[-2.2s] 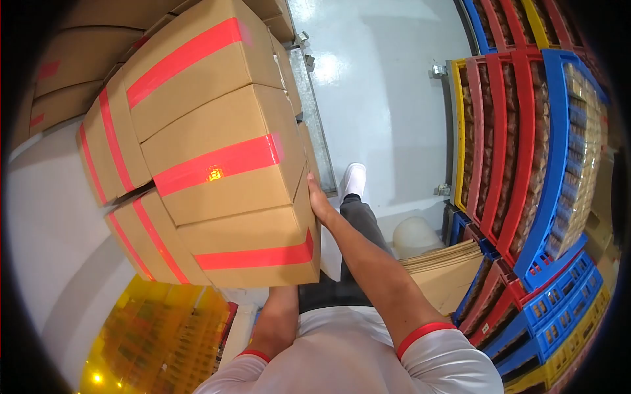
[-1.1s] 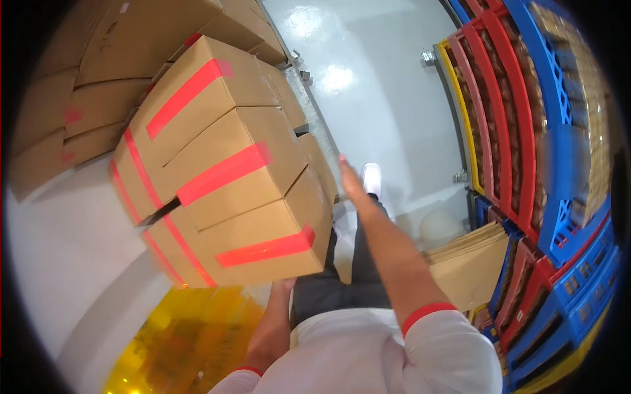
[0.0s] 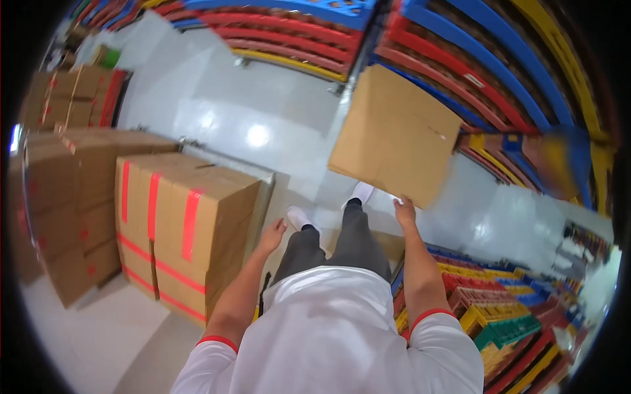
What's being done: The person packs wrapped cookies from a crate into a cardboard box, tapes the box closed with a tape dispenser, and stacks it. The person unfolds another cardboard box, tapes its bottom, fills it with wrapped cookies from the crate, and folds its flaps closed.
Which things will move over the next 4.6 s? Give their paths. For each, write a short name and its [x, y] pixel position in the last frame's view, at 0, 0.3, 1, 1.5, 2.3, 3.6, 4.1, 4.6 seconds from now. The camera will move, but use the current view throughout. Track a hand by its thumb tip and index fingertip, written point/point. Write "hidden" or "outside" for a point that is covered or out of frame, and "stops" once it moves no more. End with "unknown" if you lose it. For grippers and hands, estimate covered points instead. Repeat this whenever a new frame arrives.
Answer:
plain folding cardboard box: [396, 136] [396, 136] [408, 140] [423, 112] [435, 105] [450, 116] [461, 119] [443, 114]
left hand: [288, 224]/[283, 218] [332, 169]/[315, 160] [331, 146]/[327, 140] [446, 83]/[444, 43] [451, 94]/[456, 44] [451, 90]/[459, 72] [483, 125]/[496, 104] [463, 85]/[465, 66]
right hand: [393, 199]/[401, 193] [433, 191]/[441, 192] [436, 189]/[444, 186] [441, 192]/[436, 192] [469, 178]/[470, 168] [455, 117]/[463, 111] [501, 131]/[519, 125] [473, 160]/[485, 160]

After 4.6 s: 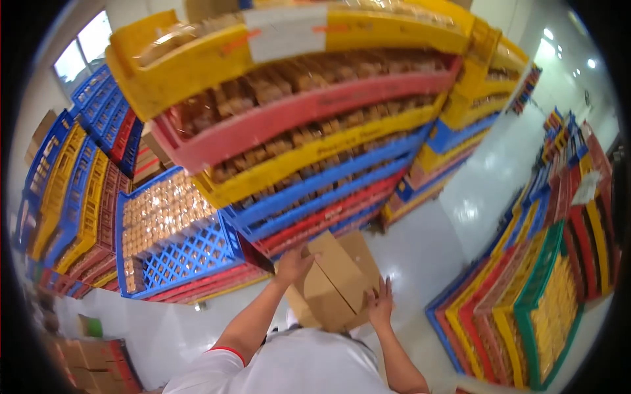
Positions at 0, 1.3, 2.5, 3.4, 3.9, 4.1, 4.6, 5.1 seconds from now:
plain folding cardboard box: [328, 281] [327, 281] [315, 276] [323, 280] [322, 283] [334, 280] [343, 282] [348, 280]
blue tape dispenser: hidden hidden [358, 298] [318, 262] [324, 269] [371, 312] [390, 327] [386, 330]
left hand: [318, 257]/[309, 239] [318, 256]/[309, 239] [334, 278]/[342, 284] [300, 242]/[301, 242] [309, 250]/[307, 249] [311, 248]/[306, 242] [363, 318]/[375, 297] [360, 319]/[375, 305]
right hand: [367, 292]/[377, 278] outside [354, 309]/[361, 288] [319, 272]/[318, 252] [327, 281]/[325, 262] [373, 323]/[368, 301] [395, 342]/[393, 320] [387, 333]/[391, 324]

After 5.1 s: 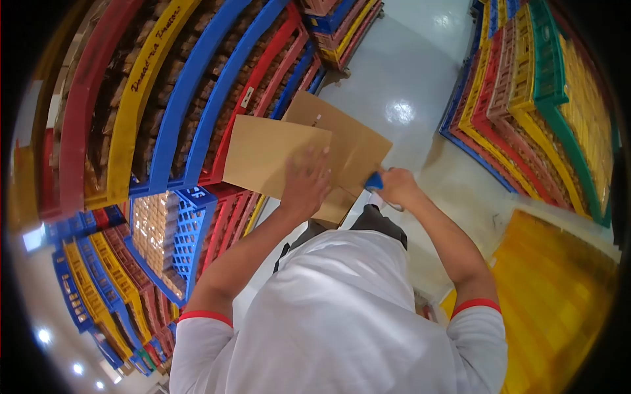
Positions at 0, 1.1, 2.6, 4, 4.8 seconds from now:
plain folding cardboard box: [278, 158] [283, 172] [287, 166] [281, 163] [291, 165]
blue tape dispenser: [377, 184] [305, 85] [302, 133] [356, 177] [360, 143]
left hand: [324, 191]/[331, 165] [289, 134]/[280, 139] [282, 104]/[286, 106] [335, 162]/[332, 126] [342, 165]/[352, 132]
right hand: [379, 188]/[379, 174] [300, 96]/[320, 77] [308, 151]/[303, 117] [359, 195]/[359, 168] [359, 135]/[362, 141]

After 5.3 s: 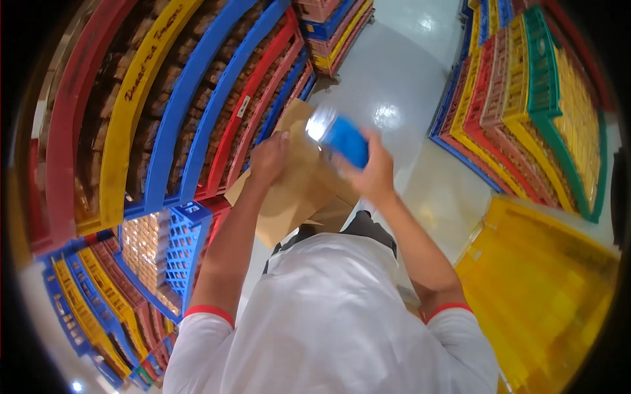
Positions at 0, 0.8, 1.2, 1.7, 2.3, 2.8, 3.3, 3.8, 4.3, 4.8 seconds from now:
plain folding cardboard box: [289, 187] [288, 182] [290, 184] [277, 167] [270, 187] [286, 175] [293, 171] [284, 177] [295, 171] [281, 172]
blue tape dispenser: [338, 140] [347, 138] [339, 137] [377, 174] [331, 136] [316, 148] [297, 137] [299, 136] [357, 175] [382, 169]
left hand: [286, 136]/[281, 135] [299, 128]/[300, 125] [298, 127]/[292, 130] [261, 124]/[242, 136] [249, 169]/[268, 168] [279, 110]/[281, 109] [273, 117]/[274, 115] [276, 102]/[290, 110] [306, 125]/[297, 102] [341, 163]/[333, 124]
right hand: [339, 159]/[358, 133] [344, 129]/[347, 131] [341, 133]/[344, 136] [386, 172]/[370, 175] [326, 154]/[345, 130] [329, 170]/[319, 129] [307, 152]/[296, 118] [314, 157]/[304, 122] [365, 191]/[360, 162] [381, 171]/[387, 165]

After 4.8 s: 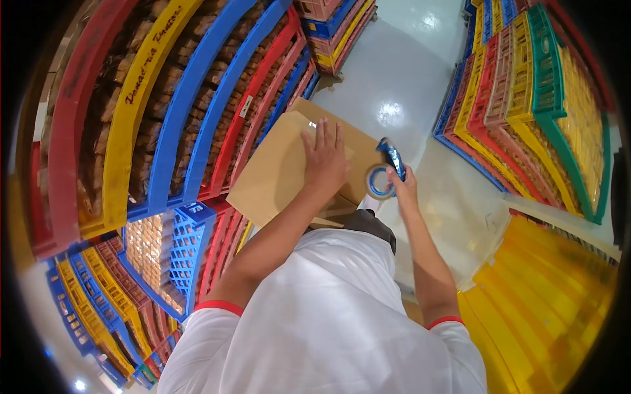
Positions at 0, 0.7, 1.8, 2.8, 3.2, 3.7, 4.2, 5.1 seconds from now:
plain folding cardboard box: [284, 172] [289, 173] [303, 179] [312, 183] [301, 181] [294, 173] [300, 182] [299, 153]
blue tape dispenser: [385, 169] [344, 99] [346, 133] [349, 123] [380, 151] [273, 173] [340, 105] [385, 152]
left hand: [344, 163]/[336, 124] [291, 136]/[283, 124] [290, 137]/[290, 139] [311, 127]/[306, 134] [280, 148]/[279, 153] [243, 193]/[247, 189] [232, 193]/[251, 187] [249, 185]/[260, 179]
right hand: [384, 171]/[390, 165] [339, 103]/[351, 96] [340, 139]/[352, 114] [350, 119]/[354, 122] [374, 168]/[390, 143] [294, 184]/[280, 159] [336, 112]/[348, 93] [398, 150]/[377, 149]

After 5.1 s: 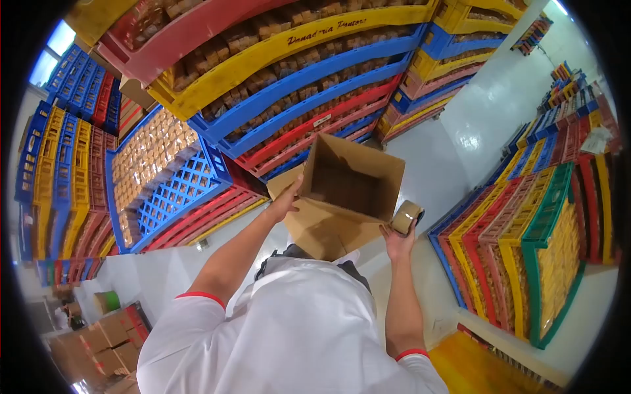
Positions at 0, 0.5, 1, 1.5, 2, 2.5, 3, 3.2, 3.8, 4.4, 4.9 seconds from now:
plain folding cardboard box: [351, 180] [343, 191] [335, 190] [333, 189] [349, 201] [331, 201] [331, 197] [334, 196] [329, 192] [198, 217] [141, 208]
blue tape dispenser: [407, 218] [410, 155] hidden hidden hidden hidden hidden hidden hidden hidden hidden
left hand: [302, 177]/[303, 181] [296, 221]/[288, 213] [257, 209]/[259, 201] [313, 154]/[309, 130] [317, 212]/[314, 203] [297, 263]/[289, 263] [278, 167]/[284, 172] [280, 181]/[274, 185] [226, 252]/[223, 249] [163, 242]/[157, 234] [131, 229]/[118, 221]
right hand: [418, 220]/[402, 213] [412, 164]/[405, 165] unknown

